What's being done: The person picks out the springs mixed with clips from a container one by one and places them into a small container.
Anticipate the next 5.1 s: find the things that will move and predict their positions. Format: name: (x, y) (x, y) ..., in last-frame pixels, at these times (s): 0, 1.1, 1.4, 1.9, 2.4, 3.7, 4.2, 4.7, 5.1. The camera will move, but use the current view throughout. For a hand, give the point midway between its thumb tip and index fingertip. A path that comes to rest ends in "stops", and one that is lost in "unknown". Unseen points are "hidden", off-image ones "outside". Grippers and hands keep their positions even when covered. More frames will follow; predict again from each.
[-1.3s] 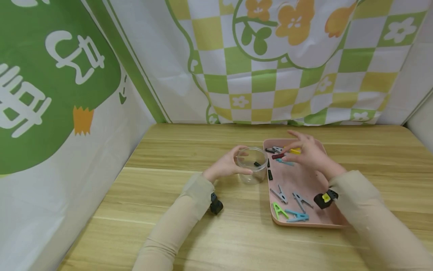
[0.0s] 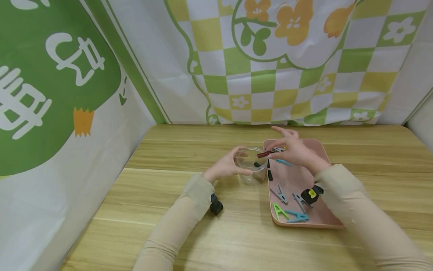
right hand: (261, 155) (257, 149) (258, 150) (260, 150) (263, 151) (265, 163) (265, 171) stops

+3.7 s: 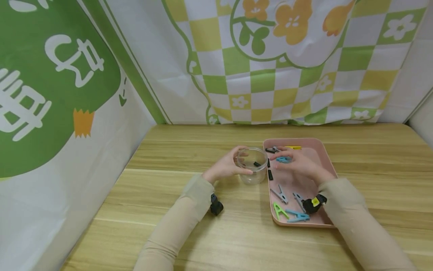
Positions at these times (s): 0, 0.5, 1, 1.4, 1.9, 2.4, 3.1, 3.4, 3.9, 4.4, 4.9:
right hand: (265, 163) (265, 171) (264, 173) (264, 174) (264, 175) (263, 175) (263, 175) (263, 175) (263, 175) (265, 174) (268, 168)

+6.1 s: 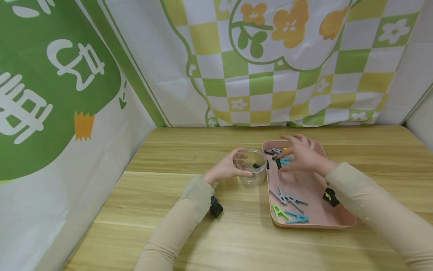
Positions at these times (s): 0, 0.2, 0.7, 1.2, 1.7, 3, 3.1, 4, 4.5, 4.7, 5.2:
dark green spring: (278, 163) (279, 162) (277, 158) (274, 156) (270, 153) (255, 157) (254, 158) (247, 182) stops
right hand: (272, 164) (272, 163) (272, 159) (268, 157) (263, 154) (249, 157) (248, 158) (250, 157) (252, 155) (256, 153) (258, 152)

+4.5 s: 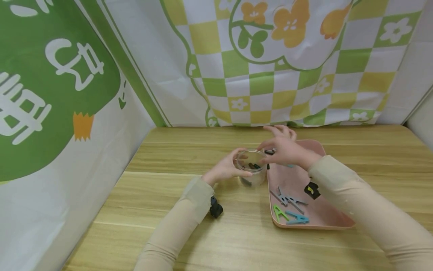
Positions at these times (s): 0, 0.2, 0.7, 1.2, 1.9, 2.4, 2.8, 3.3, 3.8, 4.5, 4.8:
right hand: (253, 155) (256, 153) (259, 153) (263, 154) (265, 163) (264, 163) stops

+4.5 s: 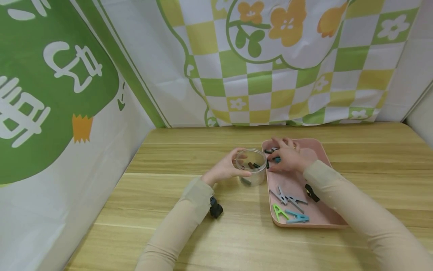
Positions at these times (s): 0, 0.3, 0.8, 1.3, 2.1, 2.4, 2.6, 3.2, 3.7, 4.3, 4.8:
short dark green spring: (268, 165) (268, 165) (268, 165) (268, 165) (268, 162) (269, 160) (270, 159) (274, 153) (275, 151) (274, 150) (272, 149)
right hand: (261, 163) (261, 163) (260, 163) (261, 164) (262, 161) (264, 160) (264, 159) (269, 153) (270, 152) (270, 152) (267, 150)

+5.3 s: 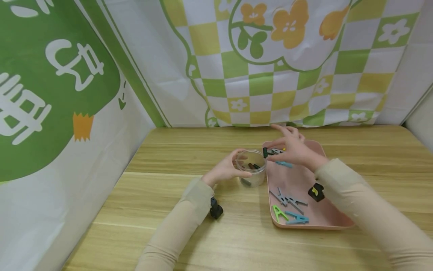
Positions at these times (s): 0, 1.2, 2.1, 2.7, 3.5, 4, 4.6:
short dark green spring: (265, 153) (251, 181) stops
right hand: (259, 152) (250, 156) (257, 153) (264, 150) (268, 149) (267, 154) (268, 159)

